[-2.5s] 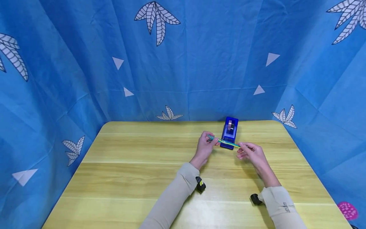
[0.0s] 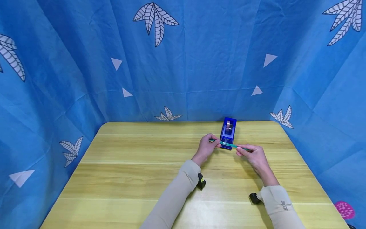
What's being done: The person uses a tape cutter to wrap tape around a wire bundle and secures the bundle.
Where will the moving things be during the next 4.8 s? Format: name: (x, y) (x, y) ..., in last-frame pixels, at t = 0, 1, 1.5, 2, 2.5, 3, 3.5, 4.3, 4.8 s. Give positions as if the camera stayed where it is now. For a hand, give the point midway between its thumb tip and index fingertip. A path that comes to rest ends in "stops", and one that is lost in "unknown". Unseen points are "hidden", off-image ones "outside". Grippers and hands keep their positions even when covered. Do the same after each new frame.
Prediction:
right hand: (238, 147) (237, 148) (234, 144) (227, 141) (226, 141) (226, 141) (225, 145) stops

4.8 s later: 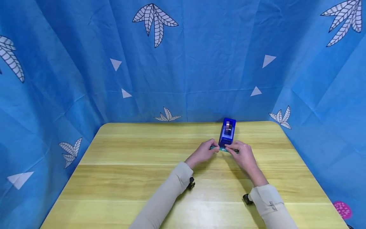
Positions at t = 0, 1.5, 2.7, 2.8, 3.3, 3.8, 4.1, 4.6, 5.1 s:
green and yellow wire bundle: (222, 149) (207, 156) stops
left hand: (220, 148) (205, 156) (204, 156) (204, 157) (205, 157) (204, 157) (203, 158) (202, 157) (199, 157)
right hand: (226, 146) (210, 156) (207, 156) (207, 157) (208, 157) (207, 156) (207, 156) (210, 157) (214, 157)

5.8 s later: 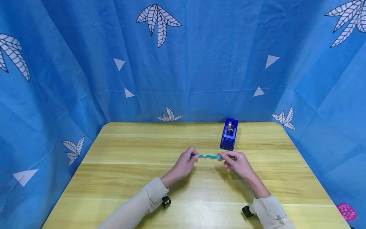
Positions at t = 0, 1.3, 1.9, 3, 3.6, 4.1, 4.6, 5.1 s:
green and yellow wire bundle: (209, 156) (207, 156) (207, 155) (202, 155) (201, 156) (201, 159) (200, 162) (200, 163)
left hand: (199, 156) (198, 154) (196, 154) (191, 153) (189, 155) (189, 157) (188, 160) (188, 161)
right hand: (220, 154) (220, 155) (218, 153) (215, 153) (214, 158) (213, 160) stops

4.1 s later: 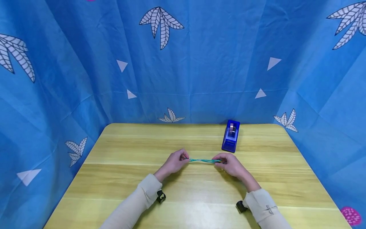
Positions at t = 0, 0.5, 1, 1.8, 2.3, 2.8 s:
left hand: (190, 158) (190, 162) (189, 162) (189, 162) (185, 155) (159, 144)
right hand: (214, 162) (214, 162) (215, 164) (215, 163) (225, 160) (249, 152)

